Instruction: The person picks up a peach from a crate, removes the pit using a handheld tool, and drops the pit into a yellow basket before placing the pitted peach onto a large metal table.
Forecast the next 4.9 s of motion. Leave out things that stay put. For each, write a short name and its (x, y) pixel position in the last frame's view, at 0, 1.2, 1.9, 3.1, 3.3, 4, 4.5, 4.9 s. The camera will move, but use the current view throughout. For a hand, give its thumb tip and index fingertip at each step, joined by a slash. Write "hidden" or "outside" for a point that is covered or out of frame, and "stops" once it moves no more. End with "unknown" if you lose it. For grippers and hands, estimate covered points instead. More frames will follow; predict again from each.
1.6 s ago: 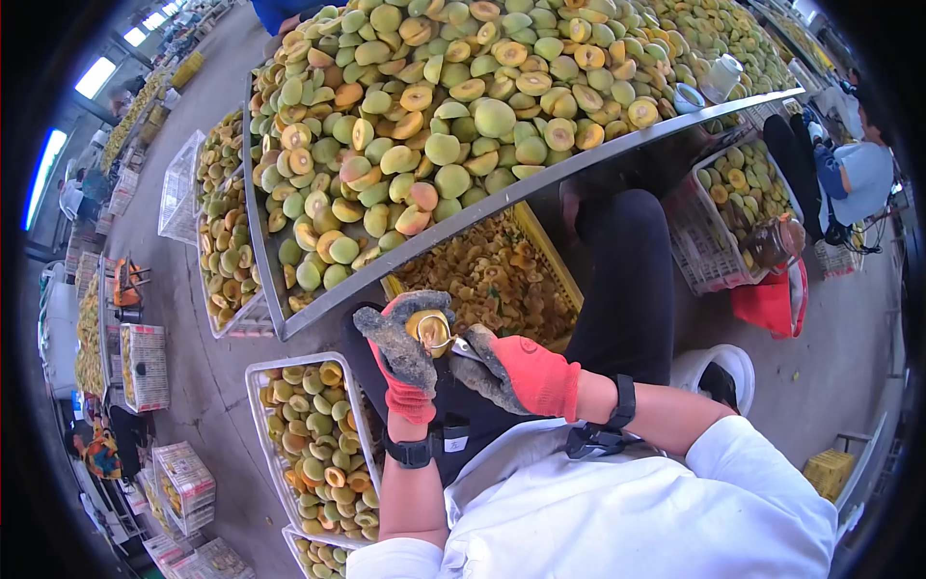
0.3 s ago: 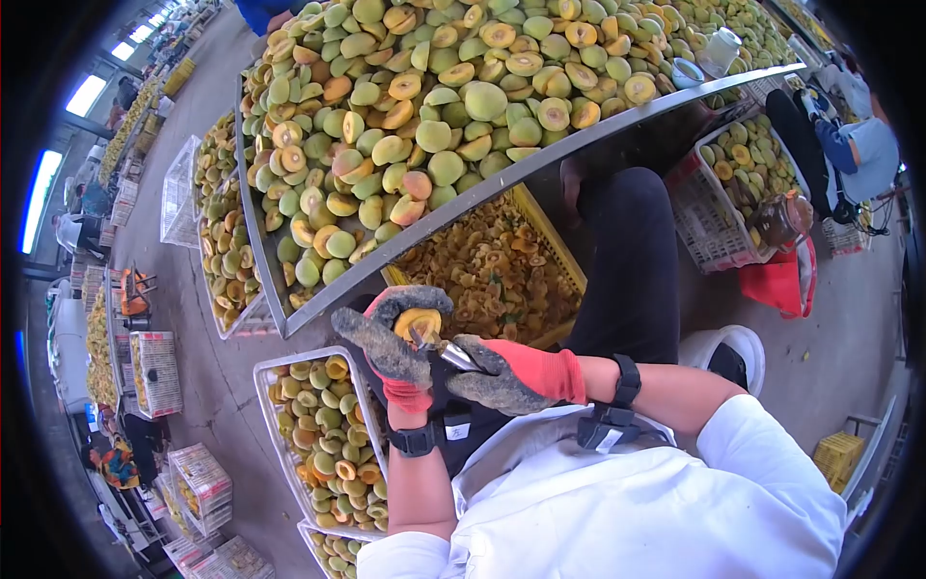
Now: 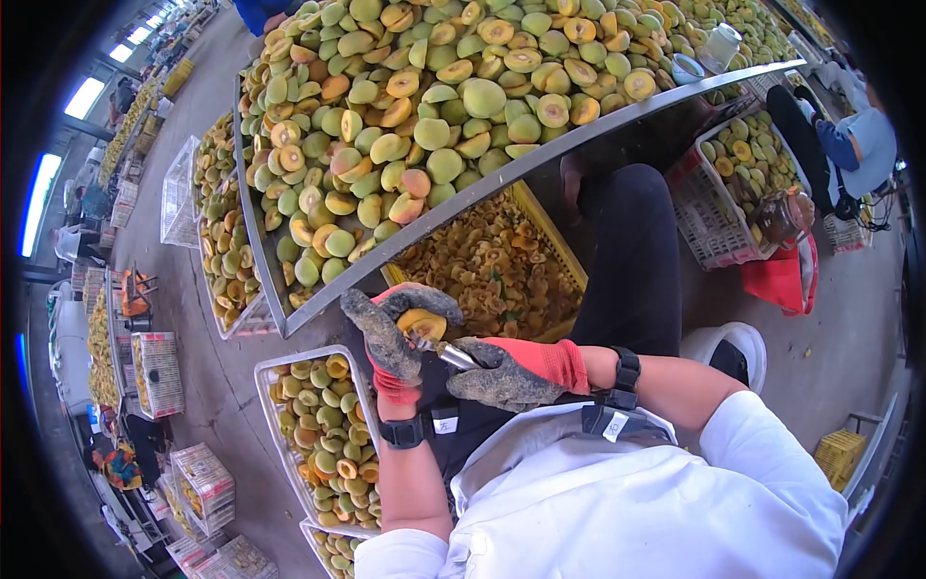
metal loop pitting tool: (451, 355) (496, 271) (461, 285) (510, 274) (516, 271) (440, 293) (449, 311) (458, 331)
orange-fleshed peach half: (421, 326) (315, 368) (348, 324) hidden hidden hidden hidden hidden
yellow peach half: hidden hidden hidden hidden (336, 147) (378, 285) (406, 314) (414, 314)
left hand: (351, 301)/(437, 300) (277, 369)/(304, 348) (305, 318)/(345, 302) (298, 225)/(282, 215) (363, 153)/(340, 145) (355, 271)/(371, 247) (339, 297)/(406, 270) (345, 297)/(427, 281)
right hand: (459, 392)/(451, 380) (515, 291)/(501, 298) (475, 312)/(476, 306) (523, 273)/(510, 284) (525, 267)/(512, 279) (462, 318)/(458, 319) (471, 335)/(467, 320) (464, 347)/(448, 346)

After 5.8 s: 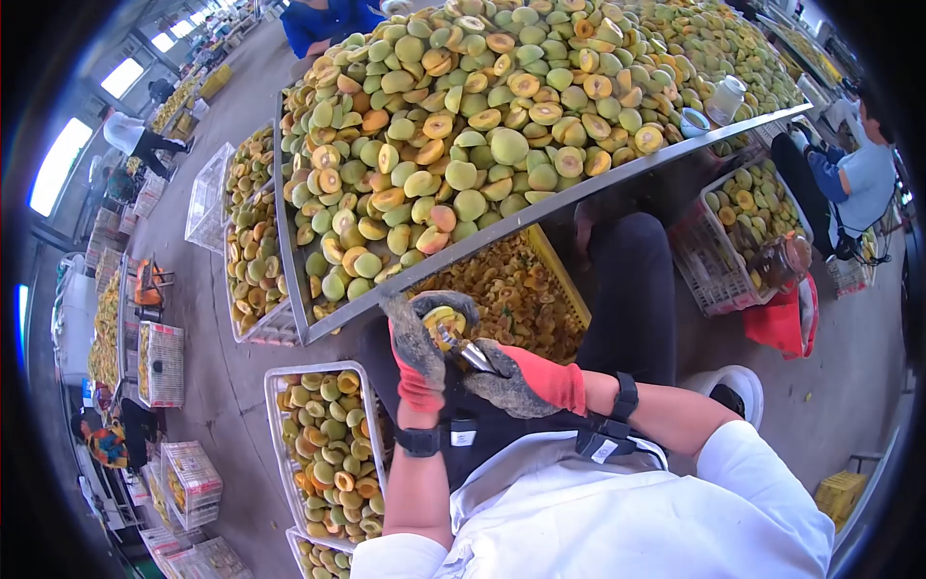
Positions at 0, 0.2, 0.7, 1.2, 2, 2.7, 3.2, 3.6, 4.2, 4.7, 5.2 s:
metal loop pitting tool: (472, 355) (473, 356) (472, 359) (463, 357) (485, 298) (489, 313) (535, 291) (539, 290) (515, 306) (475, 292) (468, 332)
yellow peach half: (443, 326) (446, 327) (448, 328) (444, 331) (426, 289) (447, 310) (297, 398) hidden hidden hidden hidden
yellow peach half: hidden hidden hidden hidden hidden hidden hidden hidden (359, 219) (387, 265) (442, 305)
left hand: (387, 295)/(460, 304) (392, 291)/(455, 305) (403, 286)/(459, 314) (411, 303)/(451, 315) (419, 288)/(411, 268) (445, 312)/(437, 293) (290, 397)/(290, 389) (279, 465)/(285, 459) (369, 228)/(361, 217) (391, 257)/(383, 231) (389, 297)/(443, 282)
right hand: (474, 374)/(464, 376) (470, 377)/(463, 367) (473, 365)/(467, 365) (469, 371)/(470, 390) (499, 316)/(488, 327) (498, 324)/(497, 333) (550, 290)/(531, 307) (551, 286)/(535, 301) (531, 293)/(514, 304) (494, 317)/(483, 305) (472, 362)/(472, 352)

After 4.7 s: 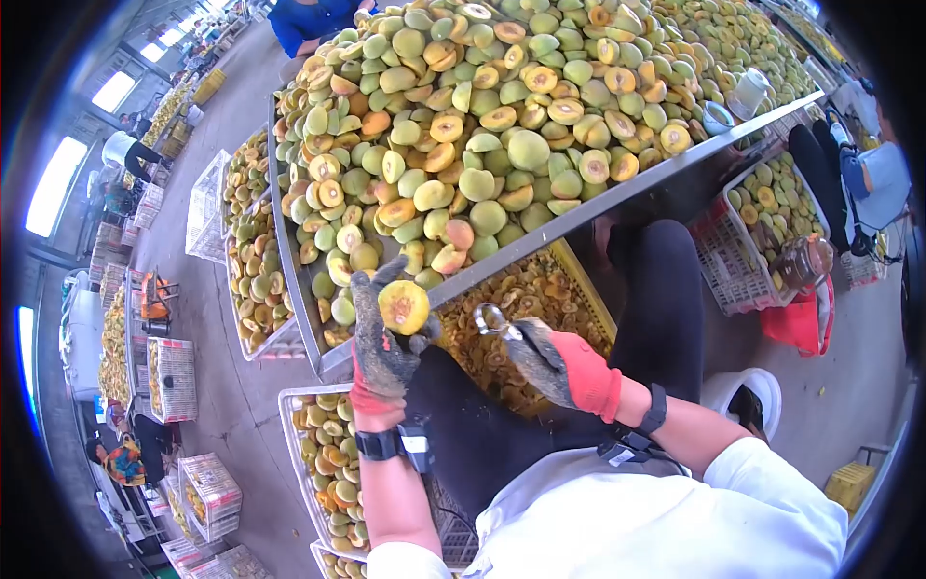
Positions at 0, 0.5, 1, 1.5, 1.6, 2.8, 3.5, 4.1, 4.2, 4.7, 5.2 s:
metal loop pitting tool: (502, 327) (495, 368) (512, 400) (511, 372) (532, 382) (566, 307) (552, 322) (546, 327) (544, 324) (522, 320) (511, 372)
yellow peach half: (404, 307) (469, 352) (454, 356) (498, 332) (466, 313) (353, 428) hidden hidden hidden hidden hidden
pale green peach half: hidden hidden hidden hidden hidden hidden hidden hidden (330, 235) (402, 332) (476, 361)
left hand: (408, 299)/(395, 265) (410, 351)/(468, 322) (430, 366)/(417, 339) (470, 337)/(488, 315) (430, 309)/(457, 286) (315, 424)/(350, 411) (288, 432)/(267, 431) (349, 251)/(346, 229) (346, 254)/(339, 229) (345, 310)/(394, 296) (404, 343)/(476, 326)
right hand: (524, 356)/(511, 341) (501, 400)/(500, 388) (516, 409)/(506, 425) (527, 386)/(510, 390) (548, 394)/(539, 378) (571, 304)/(558, 322) (565, 311)/(553, 321) (555, 319)/(542, 337) (555, 319)/(542, 335) (547, 332)/(540, 350) (526, 401)/(520, 385)

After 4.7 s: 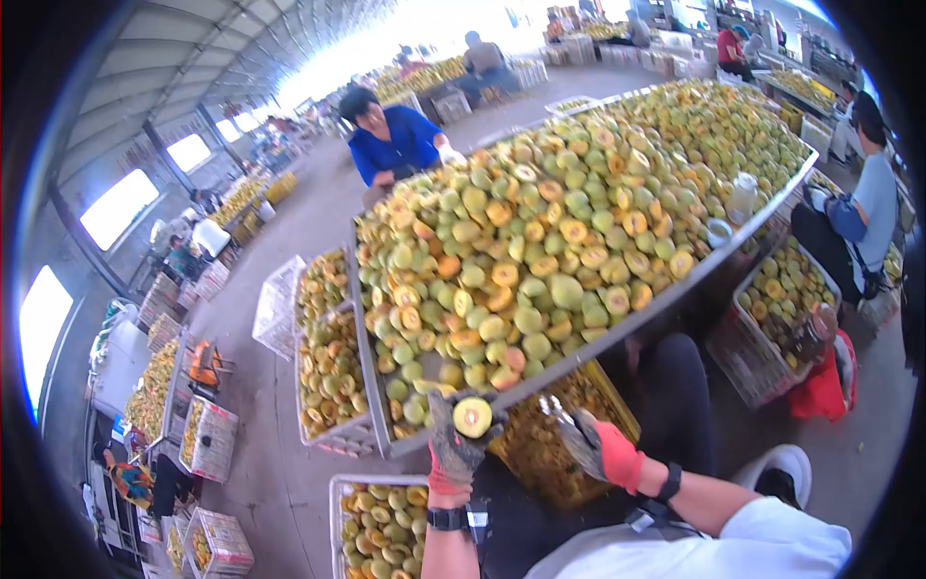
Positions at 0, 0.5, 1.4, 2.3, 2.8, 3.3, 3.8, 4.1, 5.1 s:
metal loop pitting tool: (558, 413) (549, 447) (561, 470) (551, 470) (542, 461) (545, 462) (543, 461) stops
pale green peach half: (472, 417) (525, 436) (538, 461) (529, 459) (522, 435) (529, 432) stops
left hand: (433, 397)/(468, 393) (476, 419)/(526, 414) (507, 421)/(543, 440) (517, 418)/(544, 447) (478, 411)/(525, 415) (513, 415)/(535, 423) (525, 414)/(537, 417) (501, 407)/(531, 412) (485, 407)/(530, 410)
right hand: (576, 421)/(571, 434) (560, 468)/(555, 456) (580, 474)/(579, 470) (560, 476)/(558, 483) (545, 470)/(533, 471) (556, 448)/(537, 481) (534, 482)/(540, 480) (542, 478)/(533, 481) (553, 460)/(541, 477)

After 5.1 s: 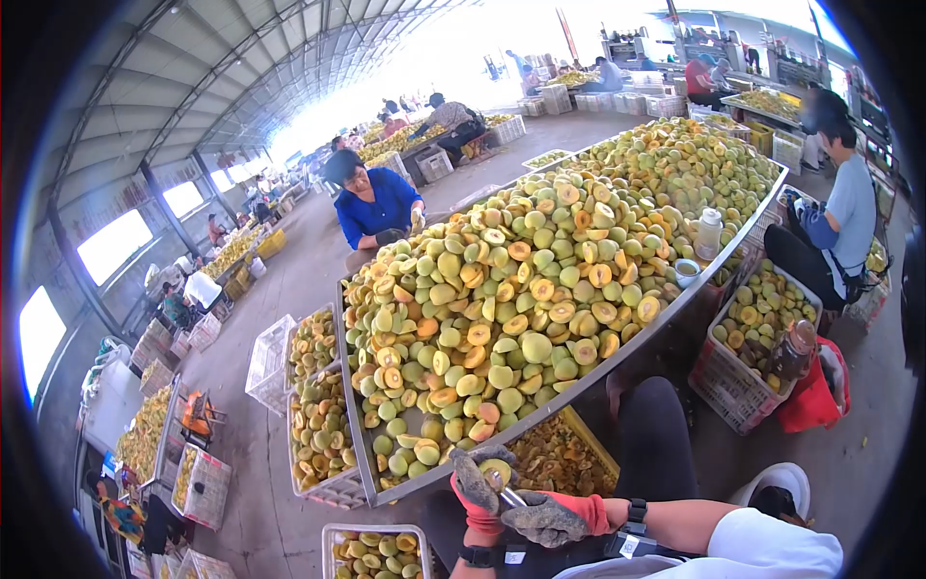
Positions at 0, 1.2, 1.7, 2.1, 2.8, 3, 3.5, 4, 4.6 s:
metal loop pitting tool: (511, 496) (507, 507) (539, 474) (515, 483) (521, 490) (521, 490) (519, 489) (505, 502) (559, 469)
pale green peach half: (495, 473) (493, 485) (469, 461) (480, 491) (485, 496) (482, 501) (460, 519) (483, 517) (511, 507)
left hand: (455, 455)/(498, 457) (463, 455)/(503, 469) (428, 454)/(466, 442) (441, 479)/(475, 476) (500, 513)/(477, 481) (497, 516)/(469, 485) (429, 513)/(461, 501) (458, 512)/(481, 504) (487, 503)/(495, 496)
right hand: (521, 501)/(510, 517) (508, 527)/(498, 521) (543, 494)/(543, 494) (525, 501)/(518, 491) (529, 505)/(524, 494) (528, 504)/(522, 497) (524, 502)/(521, 492) (521, 518)/(520, 507) (564, 469)/(566, 469)

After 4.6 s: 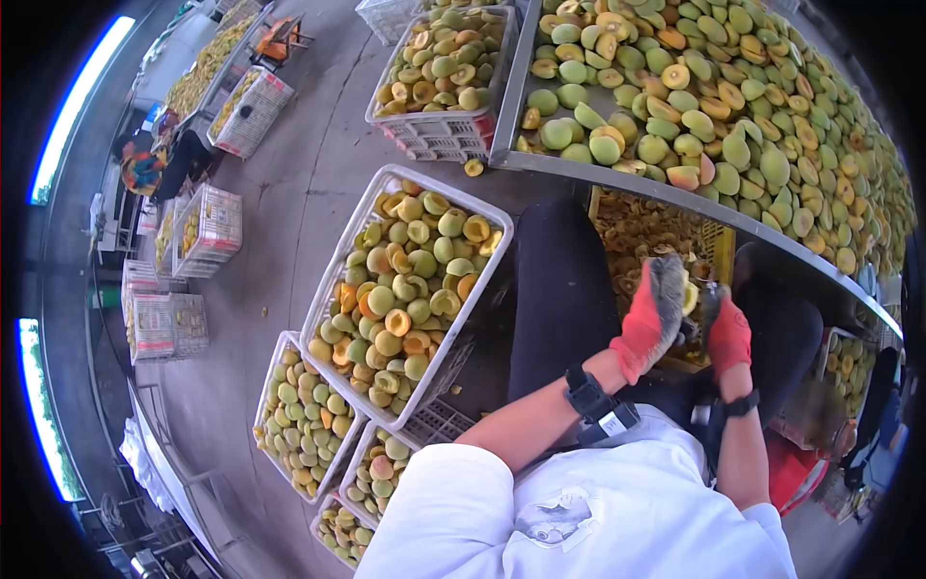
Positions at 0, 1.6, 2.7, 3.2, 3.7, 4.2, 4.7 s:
metal loop pitting tool: (712, 291) (721, 250) (689, 319) (680, 309) (687, 311) (674, 312) (675, 305)
yellow-orange peach half: hidden (657, 177) (705, 278) (697, 272) (685, 270) (678, 277) (685, 269)
left hand: (674, 270)/(674, 266) (663, 173)/(658, 146) (693, 235)/(700, 247) (688, 204)/(703, 251) (667, 198)/(698, 239) (670, 223)/(689, 243) (676, 208)/(700, 248)
right hand: (720, 297)/(714, 297) (722, 280)/(721, 272) (680, 342)/(679, 339) (689, 322)/(666, 326) (680, 327)/(669, 329) (679, 322)/(655, 338) (676, 317)/(656, 327)

